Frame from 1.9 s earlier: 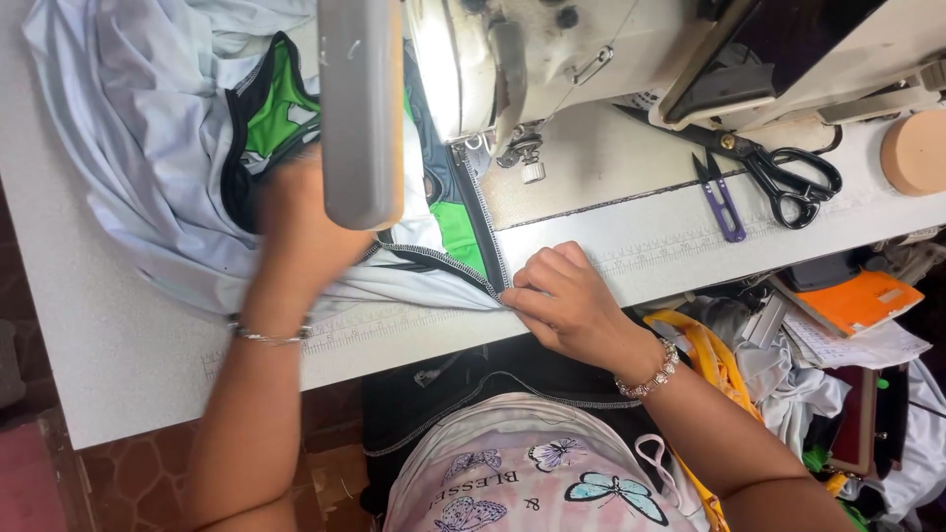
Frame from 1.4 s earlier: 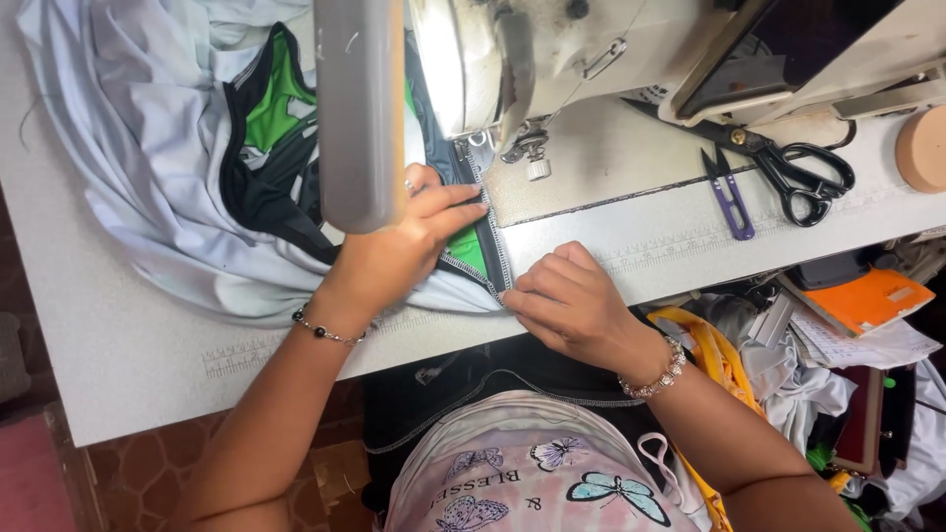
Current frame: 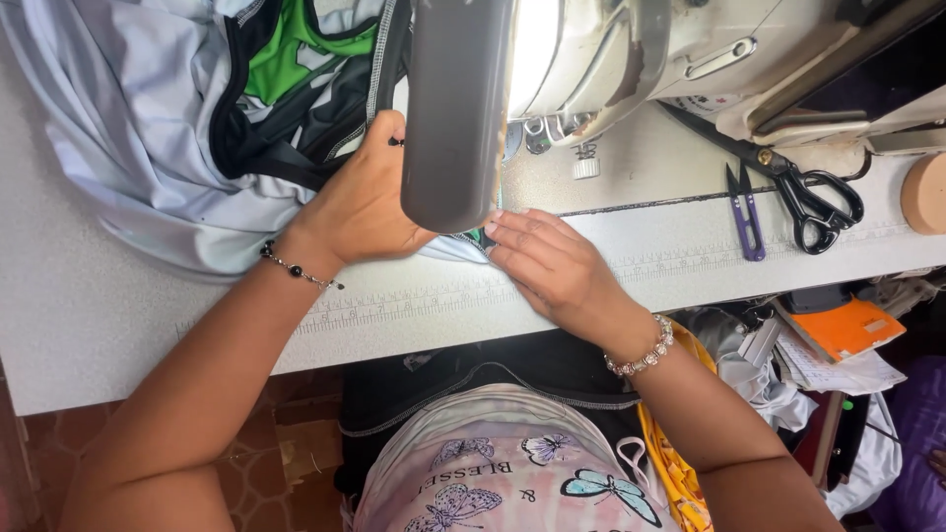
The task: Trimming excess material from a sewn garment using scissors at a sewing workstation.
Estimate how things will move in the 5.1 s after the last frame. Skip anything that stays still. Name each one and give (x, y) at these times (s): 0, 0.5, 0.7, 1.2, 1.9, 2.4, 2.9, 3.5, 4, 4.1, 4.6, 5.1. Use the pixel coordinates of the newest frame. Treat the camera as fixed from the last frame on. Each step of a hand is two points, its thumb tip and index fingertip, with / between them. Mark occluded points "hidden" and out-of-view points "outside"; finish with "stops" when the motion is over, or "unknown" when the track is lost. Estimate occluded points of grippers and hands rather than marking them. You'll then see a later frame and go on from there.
white jersey with green and black trim: (244, 118) (235, 105) (235, 104) (239, 115) (159, 56) (206, 54) (251, 173) (276, 176) (292, 174) (292, 176) (284, 175) (275, 190)
left hand: (459, 211)/(444, 199) (433, 199)/(418, 213) (435, 190)/(425, 209) (418, 153)/(469, 150) (293, 5)/outside (362, 152)/(387, 101) (406, 220)/(389, 163) (437, 212)/(497, 206) (490, 276)/(501, 279) (479, 278)/(490, 266) (482, 280)/(512, 261) (461, 278)/(488, 265)
right hand: (493, 259)/(489, 258) (500, 222)/(487, 225) (514, 211)/(498, 219) (531, 198)/(502, 194) (411, 213)/(408, 212) (419, 210)/(419, 146) (521, 333)/(490, 316) (511, 282)/(494, 270) (521, 246)/(504, 242) (518, 265)/(501, 264) (511, 298)/(503, 298) (489, 322)/(481, 312)

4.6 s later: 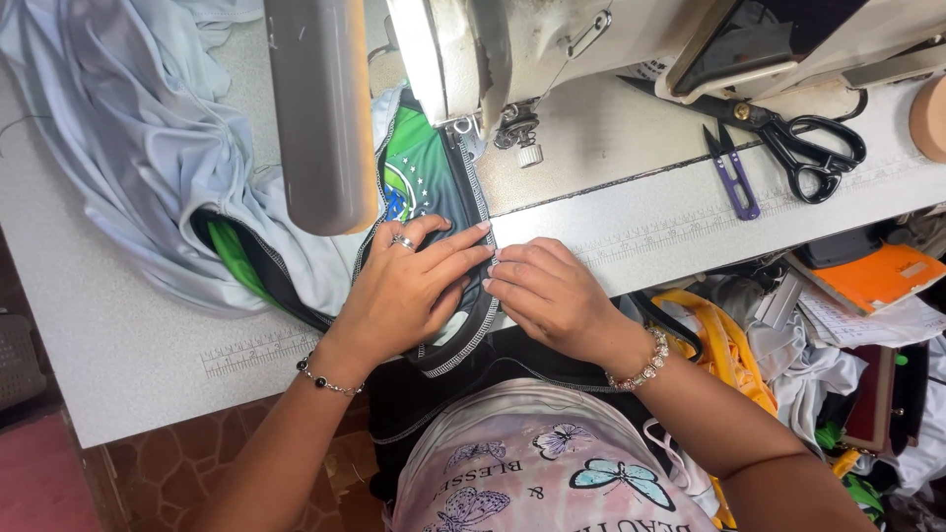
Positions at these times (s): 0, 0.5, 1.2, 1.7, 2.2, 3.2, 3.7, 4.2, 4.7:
white jersey with green and black trim: (266, 207) (262, 221) (256, 199) (254, 198) (239, 184) (178, 249) (163, 251) (164, 238) (167, 243)
left hand: (464, 277)/(489, 255) (444, 277)/(468, 262) (434, 235)/(454, 224) (436, 235)/(461, 220) (393, 180)/(434, 163) (208, 441)/(205, 423) (229, 444)/(229, 423) (217, 423)/(219, 404) (225, 425)/(228, 411)
right hand: (494, 289)/(485, 290) (475, 315)/(466, 307) (465, 276)/(453, 269) (466, 267)/(458, 265) (471, 214)/(450, 206) (427, 219)/(430, 217) (487, 400)/(482, 424) (398, 367)/(398, 372) (364, 259)/(382, 259)

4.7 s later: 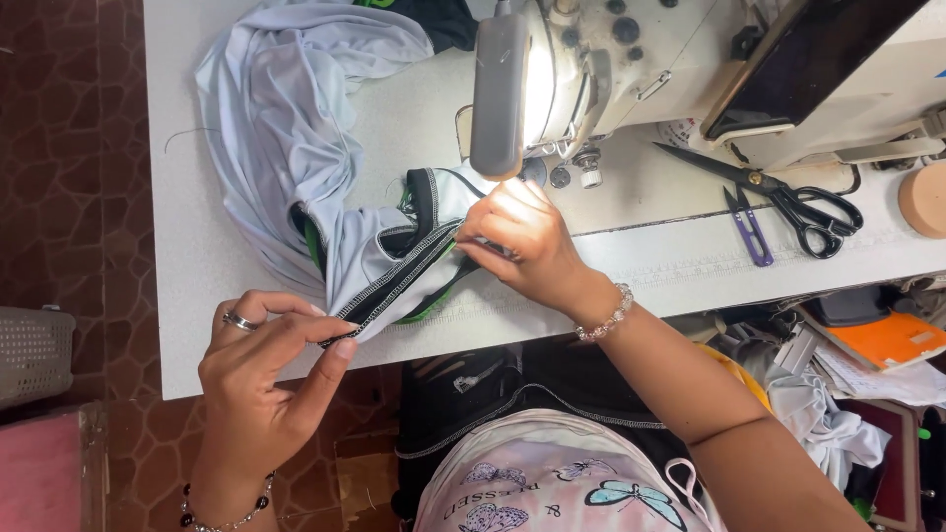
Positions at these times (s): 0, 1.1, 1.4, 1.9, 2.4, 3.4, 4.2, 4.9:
white jersey with green and black trim: (333, 199) (362, 193) (373, 182) (371, 185) (371, 178) (359, 201) (359, 195) (352, 187)
left hand: (348, 339)/(346, 334) (503, 221)/(516, 204) (514, 207)/(520, 220) (525, 205)/(520, 213) (503, 234)/(525, 231) (493, 245)/(531, 218) (493, 246)/(529, 235) (491, 217)/(490, 224)
right hand: (456, 239)/(468, 242) (548, 300)/(544, 303) (549, 298)/(542, 299) (541, 296)/(536, 299) (544, 299)/(538, 302) (535, 293)/(529, 293) (539, 289)/(530, 287) (525, 243)/(524, 245)

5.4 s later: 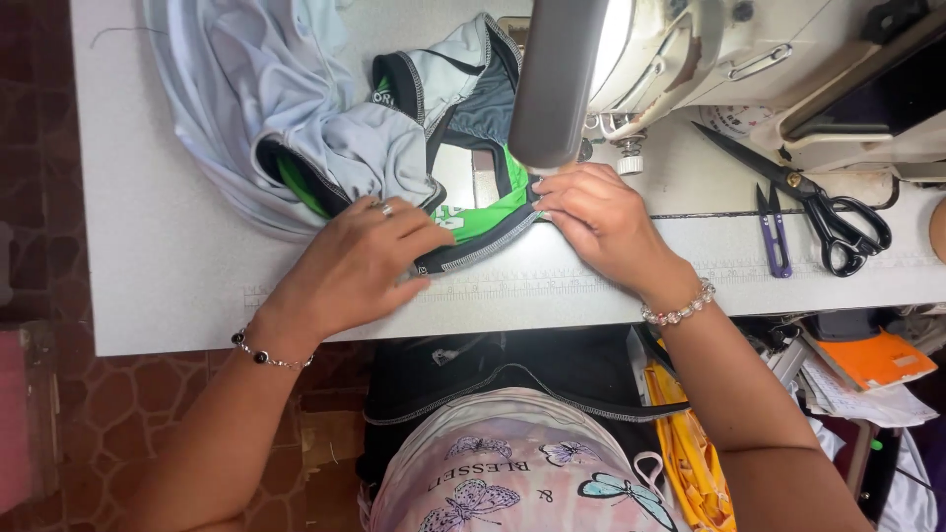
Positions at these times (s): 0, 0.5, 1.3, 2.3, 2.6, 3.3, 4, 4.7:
white jersey with green and black trim: (333, 133) (340, 139) (352, 134) (354, 125) (348, 119) (347, 123) (337, 110) (327, 95)
left hand: (421, 275)/(447, 247) (443, 288)/(440, 285) (533, 236)/(515, 196) (511, 250)/(538, 209) (519, 230)/(541, 190) (502, 258)/(540, 220) (538, 234)/(527, 208) (485, 124)/(481, 161)
right hand: (544, 206)/(539, 211) (470, 259)/(469, 251) (547, 330)/(534, 328) (533, 304)/(519, 296) (537, 282)/(525, 278) (541, 273)/(532, 271) (545, 208)/(539, 211) (561, 175)/(550, 167)

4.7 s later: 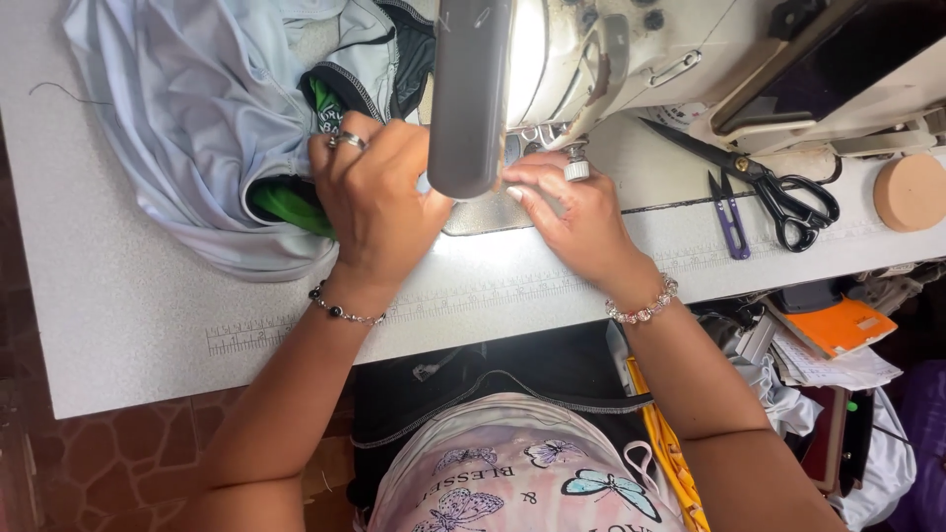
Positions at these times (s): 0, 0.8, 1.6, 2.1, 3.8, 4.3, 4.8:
white jersey with green and black trim: (266, 133) (284, 152) (283, 158) (279, 152) (252, 76) (263, 71) (209, 77)
left hand: (431, 146)/(431, 183) (499, 255)/(498, 250) (495, 253)/(474, 238) (483, 243)/(489, 182) (484, 152)/(473, 132) (470, 160)/(453, 156) (354, 107)/(332, 62)
right hand: (514, 187)/(502, 179) (520, 231)/(497, 226) (531, 206)/(510, 216) (539, 187)/(505, 173) unknown

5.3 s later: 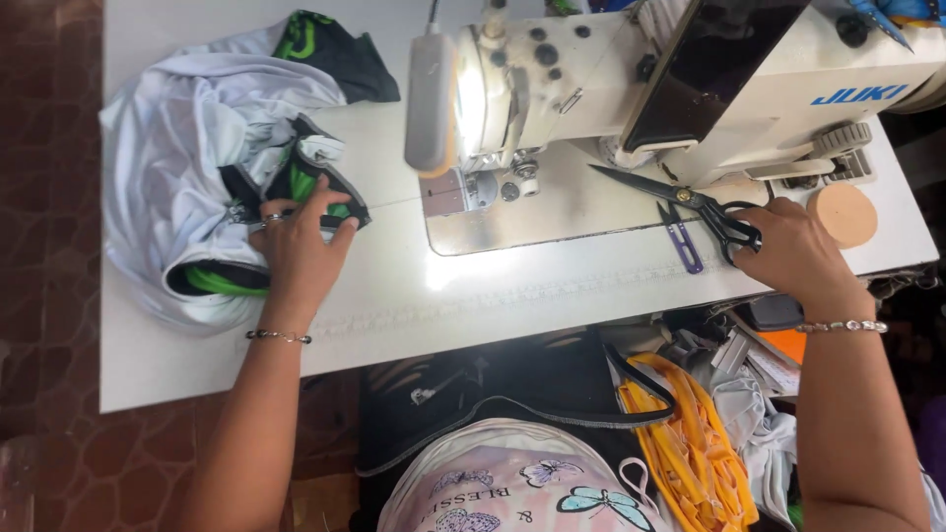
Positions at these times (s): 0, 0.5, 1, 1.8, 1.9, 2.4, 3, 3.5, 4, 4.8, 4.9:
white jersey with green and black trim: (236, 170) (227, 182) (220, 177) (244, 190) (249, 207) (276, 263) (278, 271) (278, 270) (261, 253) (277, 269) (283, 273)
large black tailor scissors: (695, 201) (691, 213) (510, 334) (518, 351) (533, 357) (504, 365) (494, 359) (526, 347) (511, 381) (527, 371) (516, 368)
left hand: (353, 226)/(348, 208) (354, 234)/(354, 233) (361, 254)/(364, 254) (406, 263)/(398, 208) (421, 302)/(421, 252) (439, 301)/(430, 252) (446, 309)/(433, 265) (453, 352)/(459, 320) (371, 280)/(379, 277) (426, 278)/(409, 225) (431, 287)/(412, 234)
right hand: (745, 254)/(734, 215) (734, 269)/(735, 239) (546, 344)/(545, 386) (560, 368)/(561, 416) (580, 381)/(579, 428) (546, 398)/(534, 442) (514, 414)/(528, 440) (550, 397)/(551, 427) (534, 438)/(584, 433) (575, 406)/(573, 446) (562, 403)/(549, 440)

